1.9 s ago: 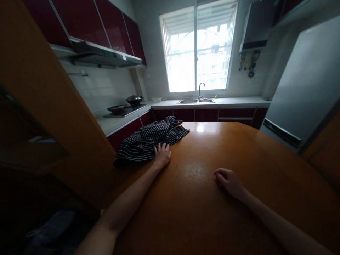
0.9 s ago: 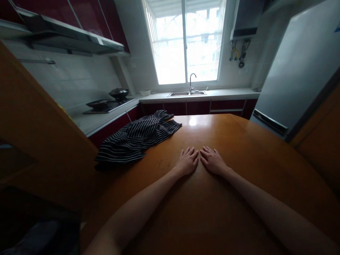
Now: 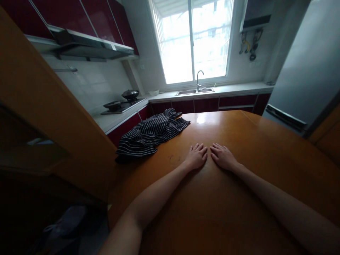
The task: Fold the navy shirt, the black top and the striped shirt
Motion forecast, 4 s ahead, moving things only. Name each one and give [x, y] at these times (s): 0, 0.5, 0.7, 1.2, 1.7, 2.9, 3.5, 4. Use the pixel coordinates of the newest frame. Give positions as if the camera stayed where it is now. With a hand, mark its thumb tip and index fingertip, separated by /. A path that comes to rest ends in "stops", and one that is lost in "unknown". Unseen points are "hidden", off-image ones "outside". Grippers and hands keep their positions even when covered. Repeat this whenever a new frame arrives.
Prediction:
black and white striped shirt: [152, 132] [152, 132] [152, 132] [153, 132] [155, 133] [169, 136] [184, 132] [195, 137]
left hand: [207, 155]/[208, 148] [190, 145]/[191, 145] [175, 142]/[175, 141] [169, 142]/[167, 140] [178, 142]/[178, 143] [153, 132]/[148, 129] [204, 149]/[207, 150] [186, 137]/[184, 134]

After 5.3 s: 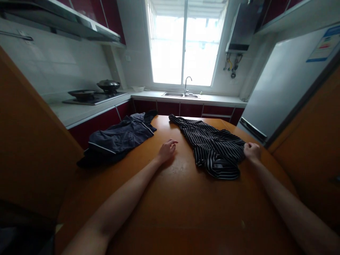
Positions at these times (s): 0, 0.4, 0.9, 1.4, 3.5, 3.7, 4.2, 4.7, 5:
black and white striped shirt: [214, 144] [216, 142] [219, 140] [222, 139] [197, 155] [197, 156] [196, 157] [201, 154] [201, 153]
left hand: [175, 145]/[179, 144] [175, 146]/[179, 147] [183, 152]/[186, 151] [194, 144]/[196, 146] [155, 150]/[151, 151] [148, 143]/[147, 145] [157, 149]/[161, 146] [183, 179]/[190, 171] [185, 192]/[193, 181]
right hand: [238, 143]/[232, 142] [203, 168]/[200, 157] [229, 150]/[226, 149] [247, 145]/[245, 145] [229, 158]/[230, 155] [229, 158]/[230, 159] [238, 152]/[238, 154] [246, 154]/[247, 151] [246, 158]/[245, 156]

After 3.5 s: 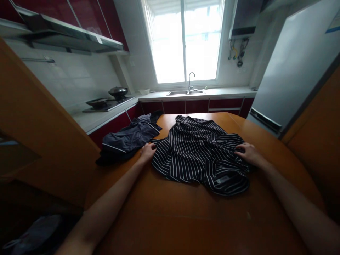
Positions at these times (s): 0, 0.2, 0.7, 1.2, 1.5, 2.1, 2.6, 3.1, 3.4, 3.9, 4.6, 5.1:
left hand: [160, 147]/[157, 148] [153, 141]/[153, 143] [161, 146]/[165, 143] [187, 173]/[193, 165] [189, 185]/[196, 174] [189, 178]/[194, 177] [188, 178]/[194, 177] [182, 166]/[188, 163] [137, 146]/[136, 150] [156, 146]/[157, 140] [185, 184]/[187, 188] [189, 191]/[197, 192]
right hand: [236, 151]/[236, 148] [235, 151]/[236, 152] [246, 145]/[245, 147] [254, 146]/[255, 143] [254, 150]/[253, 148] [267, 142]/[260, 139] [263, 142]/[264, 139] [261, 142]/[262, 140] [247, 143]/[246, 141] [238, 147]/[236, 147] [252, 173]/[241, 167] [242, 181]/[230, 179]

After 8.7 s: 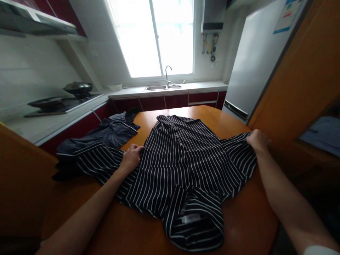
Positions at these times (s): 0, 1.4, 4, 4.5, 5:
left hand: [137, 153]/[144, 148] [157, 126]/[154, 127] [113, 173]/[110, 175] [139, 136]/[137, 133] [147, 125]/[144, 123]
right hand: [250, 136]/[251, 135] [192, 126]/[190, 127] [242, 160]/[241, 161] [214, 132]/[214, 131] [204, 121]/[205, 119]

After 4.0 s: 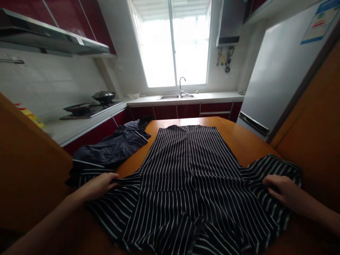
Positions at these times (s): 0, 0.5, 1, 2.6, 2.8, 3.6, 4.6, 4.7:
left hand: [120, 184]/[117, 185] [149, 146]/[148, 143] [158, 134]/[156, 132] [159, 130]/[158, 129] [159, 132]/[159, 131] [171, 134]/[170, 131] [158, 132]/[155, 130] [158, 131]/[154, 128]
right hand: [266, 189]/[264, 190] [230, 150]/[229, 148] [218, 134]/[219, 132] [204, 129]/[205, 130] [207, 130]/[208, 131] [212, 130]/[214, 129] unknown

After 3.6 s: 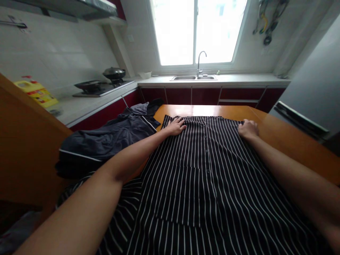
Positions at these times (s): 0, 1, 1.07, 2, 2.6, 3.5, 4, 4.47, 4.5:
left hand: [185, 124]/[184, 119] [169, 119]/[165, 116] [168, 118]/[165, 114] unknown

